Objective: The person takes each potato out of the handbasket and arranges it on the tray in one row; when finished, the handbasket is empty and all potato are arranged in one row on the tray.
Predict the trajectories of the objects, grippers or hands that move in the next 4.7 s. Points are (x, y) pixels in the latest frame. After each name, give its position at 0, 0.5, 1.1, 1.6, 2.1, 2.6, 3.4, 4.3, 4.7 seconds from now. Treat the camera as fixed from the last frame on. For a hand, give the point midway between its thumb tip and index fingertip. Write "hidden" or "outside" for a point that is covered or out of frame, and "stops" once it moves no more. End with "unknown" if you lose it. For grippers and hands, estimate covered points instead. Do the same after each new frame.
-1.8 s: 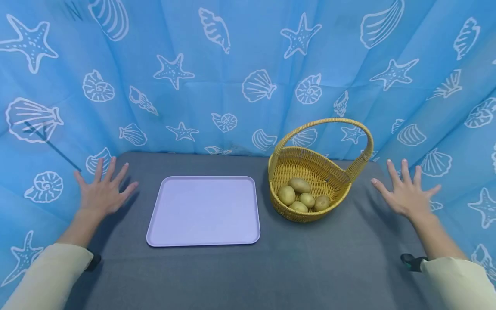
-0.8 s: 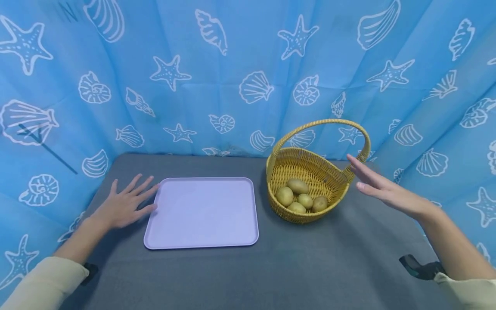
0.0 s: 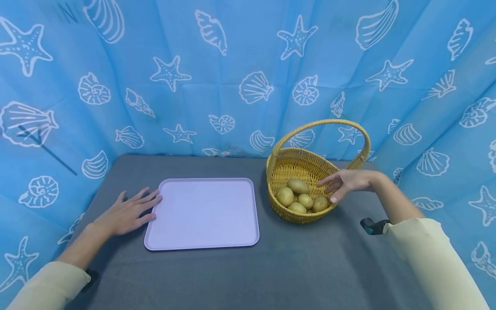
brown oblong potato: (320, 204) (320, 204) (318, 204) (320, 201) (307, 194) (272, 202) (192, 224) (160, 236) (160, 236)
right hand: (329, 192) (324, 195) (322, 200) (322, 196) (310, 189) (276, 199) (197, 222) (168, 233) (197, 232)

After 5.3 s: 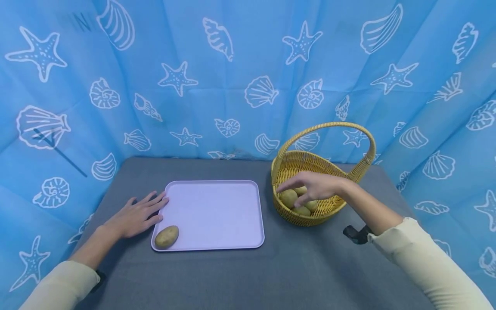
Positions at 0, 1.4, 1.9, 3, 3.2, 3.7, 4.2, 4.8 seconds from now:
large oval potato: (301, 190) (303, 188) (304, 188) (282, 198) (266, 207) (230, 215) (204, 230) (191, 234)
right hand: (290, 199) (307, 186) (308, 185) (286, 195) (269, 205) (234, 215) (205, 227) (195, 232)

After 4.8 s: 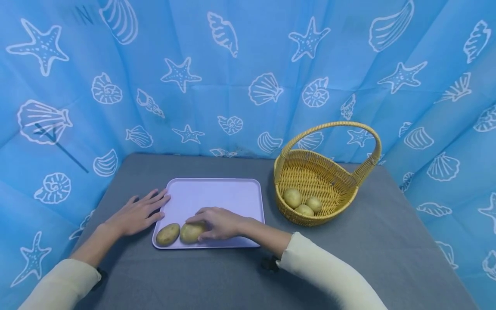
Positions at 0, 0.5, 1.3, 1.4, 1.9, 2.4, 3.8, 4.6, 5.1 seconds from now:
small round potato: (314, 204) (314, 204) (314, 204) (314, 204) (315, 204) (313, 195) (237, 230) (215, 237) (215, 238)
right hand: (197, 231) (255, 209) (318, 197) (319, 198) (318, 201) (317, 191) (240, 227) (226, 231) (273, 215)

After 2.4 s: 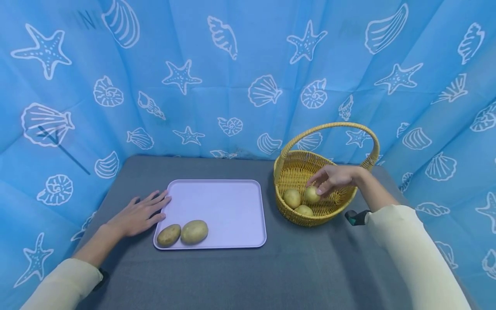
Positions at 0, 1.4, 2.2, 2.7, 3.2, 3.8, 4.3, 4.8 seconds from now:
small round potato: (312, 195) (237, 229) (216, 237) stops
right hand: (317, 191) (240, 227) (226, 231) (273, 215) (308, 206) (312, 207) (308, 210) (307, 211)

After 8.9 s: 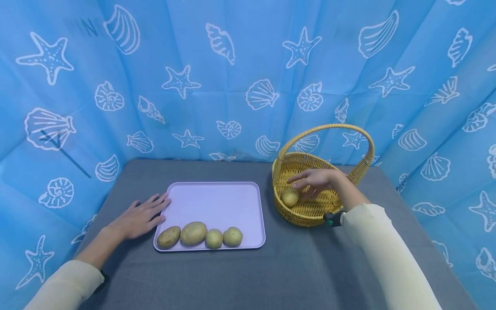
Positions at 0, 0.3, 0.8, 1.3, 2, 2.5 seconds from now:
plump yellow potato: (290, 197) (290, 198) (290, 198) (296, 193) (278, 213) (256, 230)
right hand: (296, 185) (294, 189) (292, 191) (298, 187) (278, 208) (255, 225)

